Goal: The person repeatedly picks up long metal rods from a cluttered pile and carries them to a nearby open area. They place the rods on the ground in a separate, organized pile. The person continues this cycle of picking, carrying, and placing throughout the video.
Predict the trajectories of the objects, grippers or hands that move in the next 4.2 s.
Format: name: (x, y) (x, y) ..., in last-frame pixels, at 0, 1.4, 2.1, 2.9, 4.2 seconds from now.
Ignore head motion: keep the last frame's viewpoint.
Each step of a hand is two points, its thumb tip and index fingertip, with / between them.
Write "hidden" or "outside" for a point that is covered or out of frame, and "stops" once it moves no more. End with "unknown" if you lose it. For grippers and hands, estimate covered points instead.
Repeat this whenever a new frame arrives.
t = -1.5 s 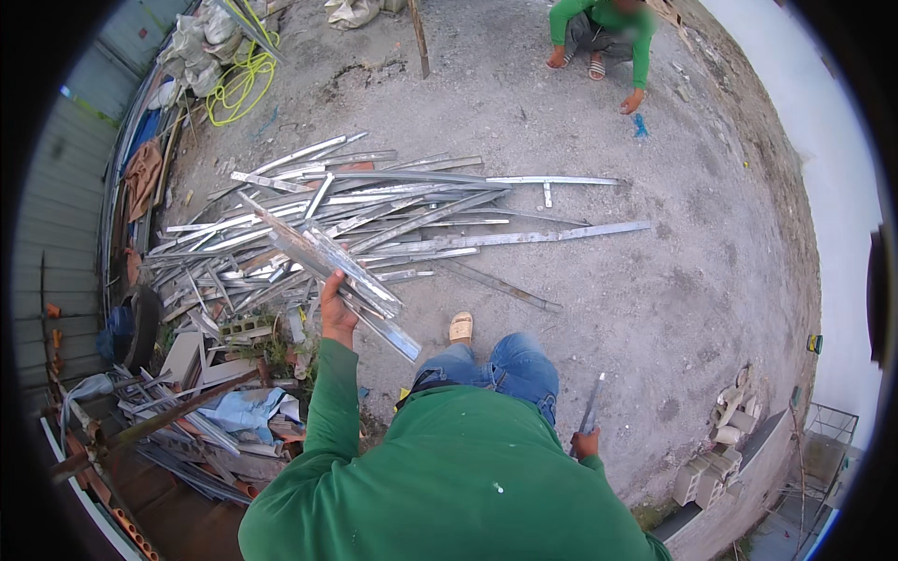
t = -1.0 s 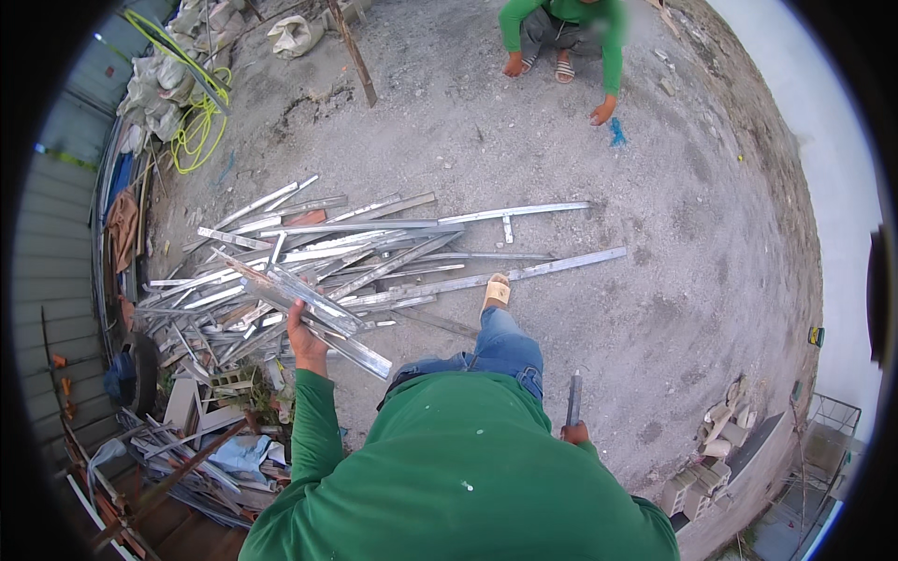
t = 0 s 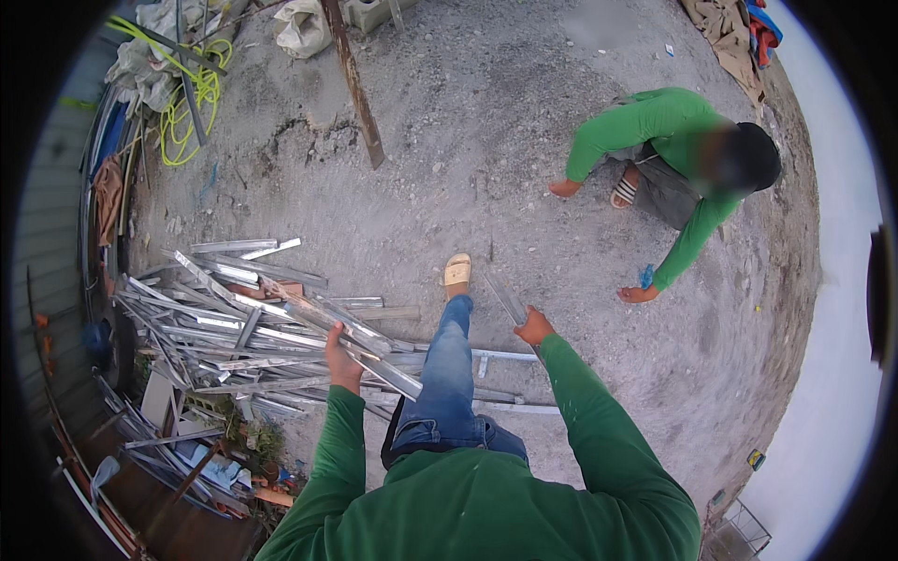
bundle of short metal offcuts: (337, 330) (373, 216) (374, 236) (380, 234) (428, 157)
short metal strip: (508, 304) (458, 174) stops
left hand: (338, 325)/(346, 311) (377, 190)/(387, 188) (385, 208)/(392, 206) (403, 201)/(415, 200) (404, 343)/(402, 355)
right hand: (516, 330)/(530, 305) (616, 335)/(611, 333) (623, 348)/(619, 347) (617, 365)/(614, 363) (616, 354)/(613, 348)

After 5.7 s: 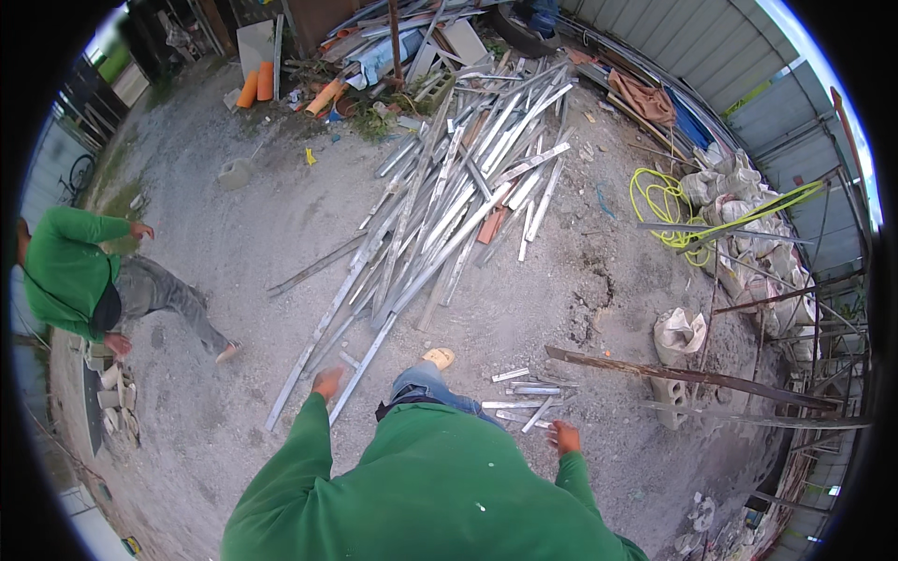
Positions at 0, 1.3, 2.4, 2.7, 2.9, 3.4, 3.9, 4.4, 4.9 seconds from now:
left hand: (343, 367)/(341, 373) (323, 535)/(333, 535) (169, 350)/(178, 360) (151, 269)/(158, 281) (155, 203)/(157, 211) (182, 148)/(181, 157) (238, 67)/(238, 74) (273, 54)/(270, 61) (282, 64)/(277, 71)
right hand: (555, 424)/(553, 423) (399, 393)/(407, 387) (238, 241)/(244, 243) (268, 251)/(277, 256) (253, 232)/(257, 238) (279, 146)/(281, 153) (264, 177)/(261, 186) (296, 113)/(294, 118) (342, 54)/(347, 59)

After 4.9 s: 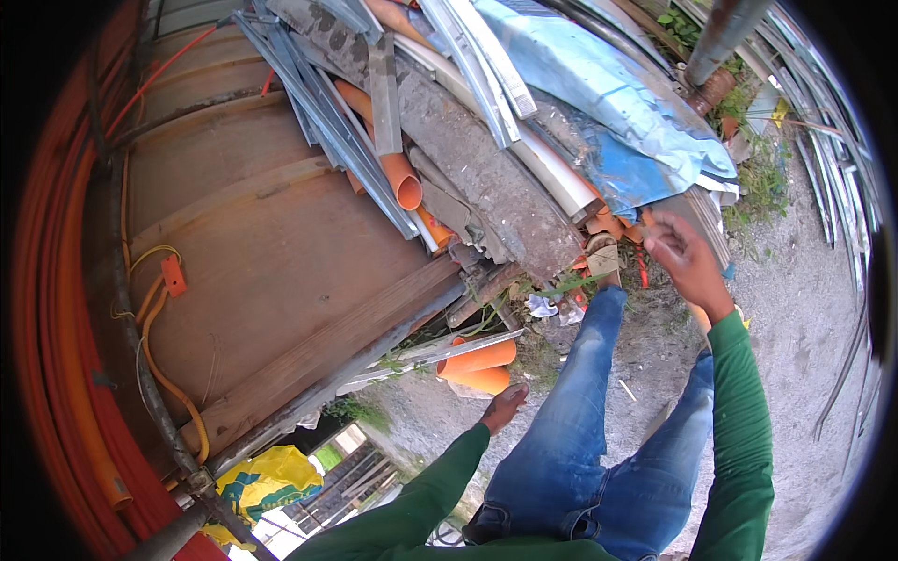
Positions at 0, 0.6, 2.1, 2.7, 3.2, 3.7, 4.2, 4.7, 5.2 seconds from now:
pair of silver metal channels: (477, 63) (478, 79) (746, 385) hidden hidden hidden hidden hidden hidden
long metal channels with crosspiece: (330, 119) (359, 165) (312, 183) (253, 226) (364, 476) (436, 511) (457, 503) (332, 441) (336, 382)
left hand: (526, 387)/(526, 386) (421, 217)/(411, 224) (407, 309)/(401, 311) (397, 373)/(394, 370) (564, 530)/(569, 511) (554, 556)/(582, 518) (494, 520)/(558, 472) (366, 479)/(445, 467) (340, 427)/(410, 406)
right hand: (649, 243)/(654, 219) (478, 84)/(522, 53) (696, 552)/(722, 542) (763, 541)/(792, 538) (556, 515)/(612, 436) (542, 542)/(550, 510) outside/(592, 547) outside outside

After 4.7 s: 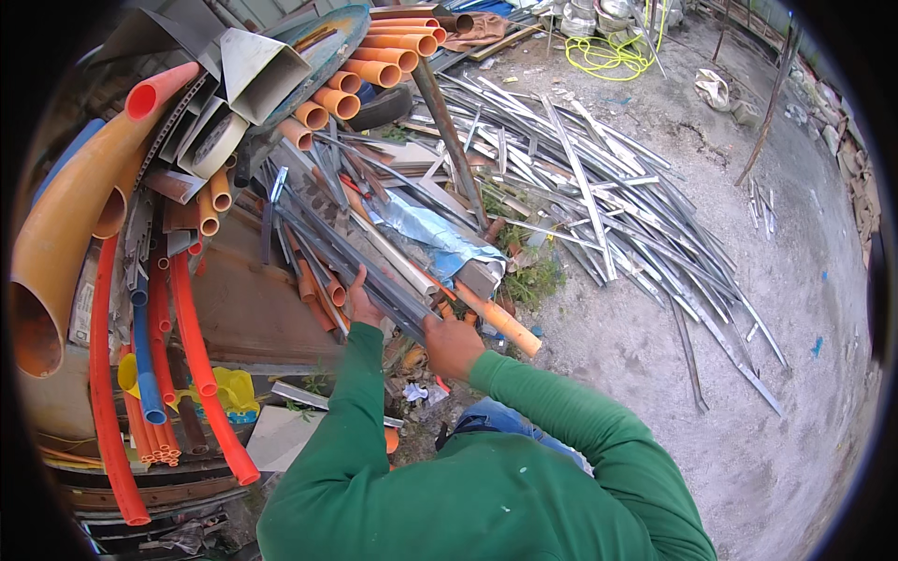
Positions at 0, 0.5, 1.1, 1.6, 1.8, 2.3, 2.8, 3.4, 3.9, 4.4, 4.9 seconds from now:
long metal channels with crosspiece: (351, 259) (351, 256) (402, 294) (476, 339) (524, 360) (602, 365) (606, 398) (672, 417) (642, 396) (685, 422) (737, 454)
left hand: (361, 265)/(384, 270) (353, 260)/(375, 259) (424, 311)/(435, 302) (508, 354)/(526, 344) (567, 383)/(581, 370) (683, 398)/(687, 389) (467, 365)/(521, 355) (458, 297)/(503, 288) (469, 311)/(502, 307) (549, 378)/(582, 357) (702, 430)/(706, 409)
right hand: (438, 350)/(437, 325) (423, 332)/(423, 314) (518, 403)/(511, 381) (620, 447)/(615, 404) (675, 474)/(676, 430) (689, 432)/(698, 393) (715, 463)/(713, 435) (690, 449)/(694, 434) (704, 449)/(706, 442) (747, 469)/(749, 459) (797, 491)/(800, 483)

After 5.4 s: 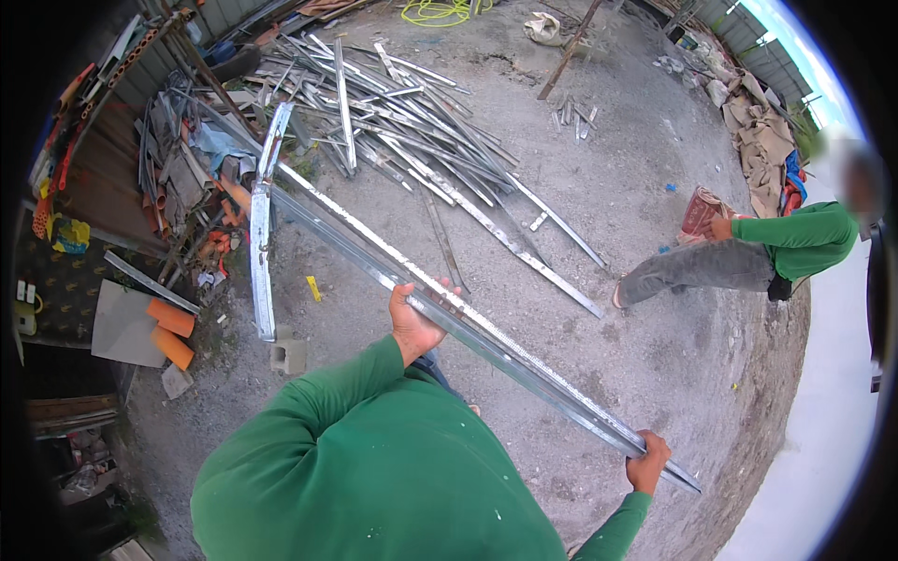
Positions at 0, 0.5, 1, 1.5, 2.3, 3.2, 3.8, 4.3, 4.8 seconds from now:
long metal channels with crosspiece: (449, 316) (482, 370) (465, 281) (411, 121) stops
left hand: (404, 284)/(435, 278) (518, 406)/(527, 407) (486, 289)/(491, 294) (436, 144)/(421, 147) (332, 266)/(330, 277) (346, 392)/(343, 398) (331, 428)/(339, 434) (281, 400)/(292, 406) (264, 392)/(275, 404)
right hand: (637, 448)/(640, 437) (624, 543)/(636, 529) (587, 502)/(593, 490) (507, 229)/(537, 203) (525, 353)/(528, 358) (544, 414)/(546, 413) (485, 296)/(491, 297) (460, 302)/(469, 305) (357, 219)/(363, 223)

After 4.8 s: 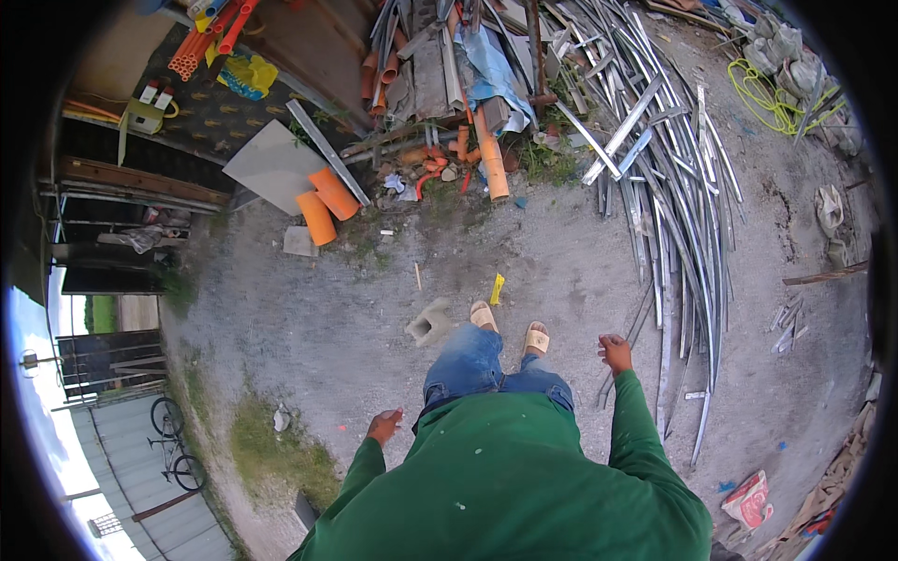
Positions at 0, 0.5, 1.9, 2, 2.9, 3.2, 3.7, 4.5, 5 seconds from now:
gray metal channel: hidden hidden (385, 39) (385, 39) (384, 37) (386, 42) (374, 43) (383, 55) (391, 57)
left hand: (401, 408)/(400, 413) (350, 352)/(349, 360) (383, 131)/(385, 139) (388, 123)/(390, 131) (392, 40)/(371, 42) (391, 41)/(376, 42) (380, 36)/(378, 39) (381, 59)/(384, 64) (390, 58)/(392, 63)
right hand: (601, 336)/(601, 339) (548, 337)/(550, 343) (423, 71)/(437, 58) (421, 73)/(437, 58) (419, 74)/(437, 61) (419, 74)/(437, 62) (414, 72)/(432, 60) (417, 78)/(427, 71) (425, 172)/(428, 169)

